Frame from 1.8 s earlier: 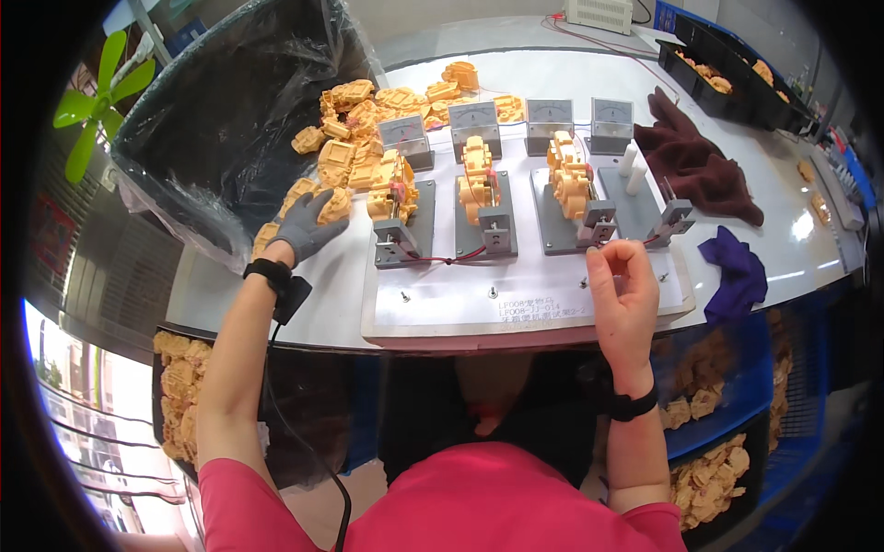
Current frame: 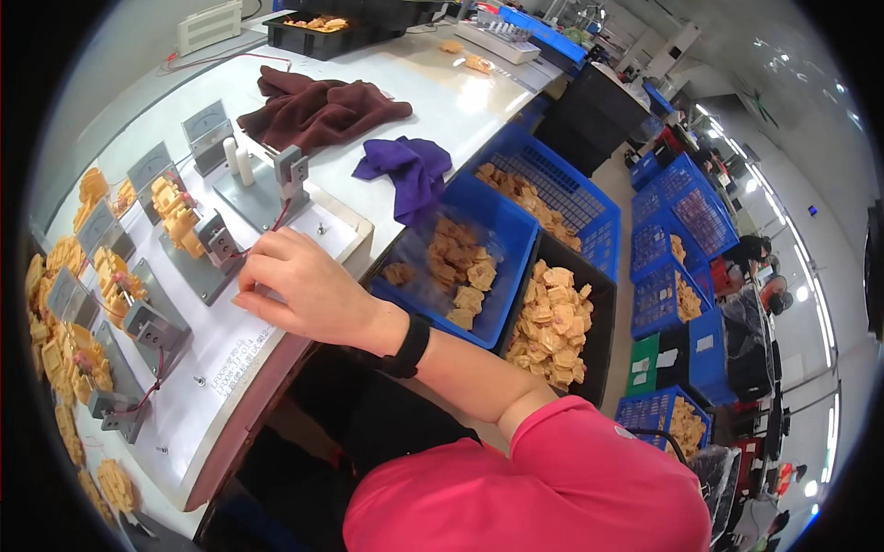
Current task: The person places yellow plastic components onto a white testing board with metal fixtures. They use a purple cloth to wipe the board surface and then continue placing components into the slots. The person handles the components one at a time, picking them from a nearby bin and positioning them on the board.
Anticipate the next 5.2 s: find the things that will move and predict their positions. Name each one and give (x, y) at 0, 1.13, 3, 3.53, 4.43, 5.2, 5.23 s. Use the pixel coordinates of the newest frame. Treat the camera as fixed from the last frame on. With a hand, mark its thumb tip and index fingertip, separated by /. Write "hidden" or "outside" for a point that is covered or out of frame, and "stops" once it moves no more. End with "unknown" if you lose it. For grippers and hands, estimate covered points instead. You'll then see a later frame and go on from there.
left hand: (135, 508)/(118, 504) (146, 508)/(130, 495) (145, 505)/(130, 494) (145, 504)/(129, 494) (144, 503)/(128, 493) (156, 505)/(142, 495) (162, 506)/(147, 496)
right hand: (244, 302)/(253, 291) (278, 293)/(262, 279) (279, 284)/(270, 277) (283, 281)/(274, 274) (231, 364)/(213, 351) (228, 359)/(207, 342) (228, 358)/(206, 340)

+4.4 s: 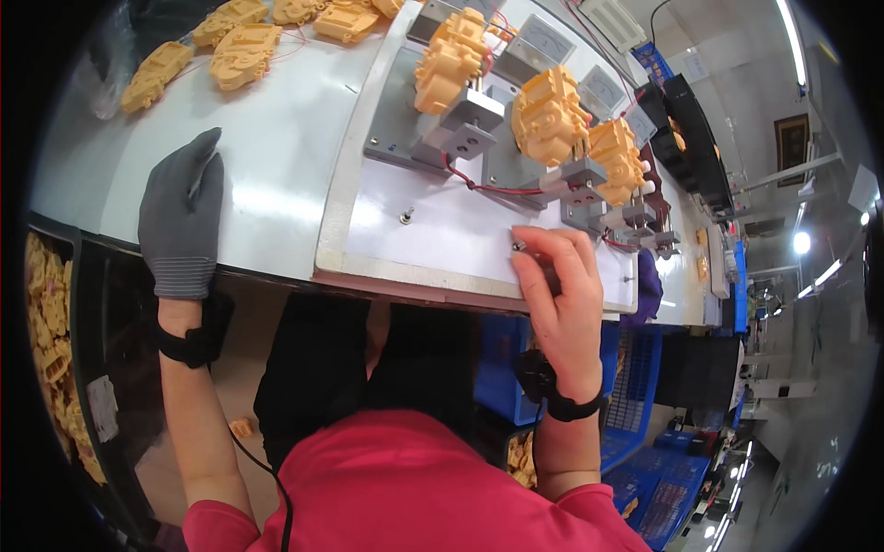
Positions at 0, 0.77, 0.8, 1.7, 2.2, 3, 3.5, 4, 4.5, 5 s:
yellow plastic gearbox component: (450, 62) (450, 62) (450, 62) (450, 62) (450, 62) (450, 62) (450, 62) (136, 114) hidden hidden
left hand: (209, 161)/(210, 132) (243, 193)/(244, 164) (258, 207)/(258, 176) (409, 233)/(412, 213) (403, 225)/(397, 209) (400, 211)/(395, 199) (393, 198)/(384, 165) (494, 68)/(475, 33) (519, 66)/(480, 32) unknown
right hand: (521, 262)/(526, 239) (518, 254)/(530, 229) (518, 254)/(531, 227) (522, 255)/(533, 234) (512, 258)/(526, 232) (508, 269)/(533, 232) (453, 207)/(502, 136) (436, 193)/(462, 140) (450, 178)/(468, 132) (428, 191)/(457, 123)

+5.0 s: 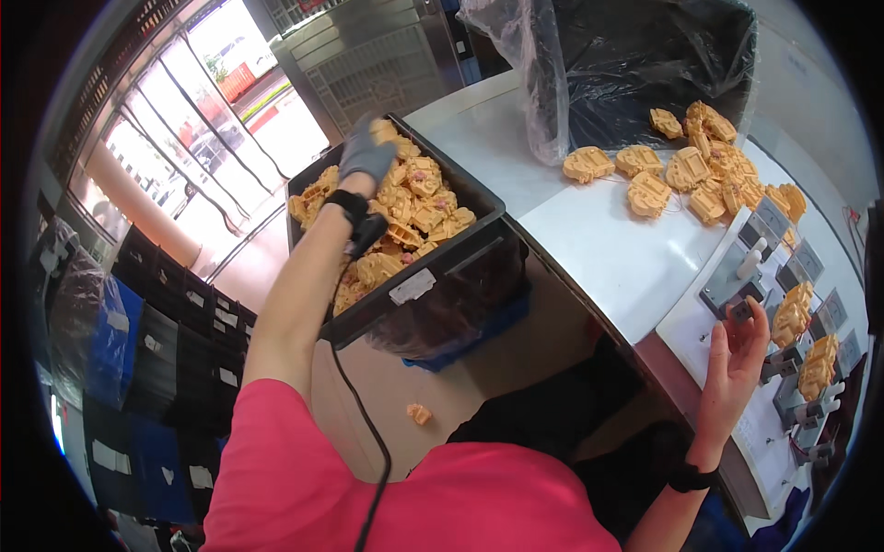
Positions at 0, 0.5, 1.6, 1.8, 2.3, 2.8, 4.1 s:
left hand: (389, 141)/(368, 112) (658, 263)/(668, 224) (674, 301)/(689, 277) (674, 301)/(686, 278) (673, 316)/(696, 287) (680, 319)/(700, 289) unknown
right hand: (722, 331)/(749, 302) (761, 407)/(775, 391) (737, 400)/(743, 399) (737, 401)/(743, 399) (733, 410)/(743, 403) stops

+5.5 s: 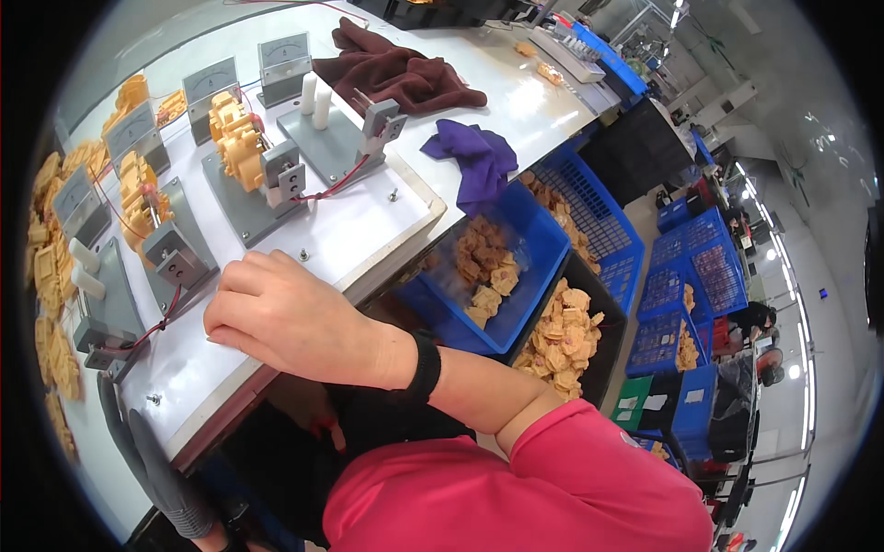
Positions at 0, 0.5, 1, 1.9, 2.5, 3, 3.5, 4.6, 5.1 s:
yellow plastic gearbox component: (142, 204) (142, 204) (142, 204) (142, 204) (157, 225) hidden hidden hidden hidden
left hand: (127, 416)/(107, 379) (136, 419)/(109, 380) (149, 418)/(116, 374) (150, 410)/(117, 372) (168, 195)/(154, 188) unknown
right hand: (223, 339)/(226, 330) (225, 334)/(228, 327) (238, 322)/(237, 314) (215, 271)/(208, 222) (188, 324)/(178, 279) (202, 309)/(183, 257) (286, 263)/(272, 214) (320, 259)/(314, 246) (325, 258)/(317, 243)

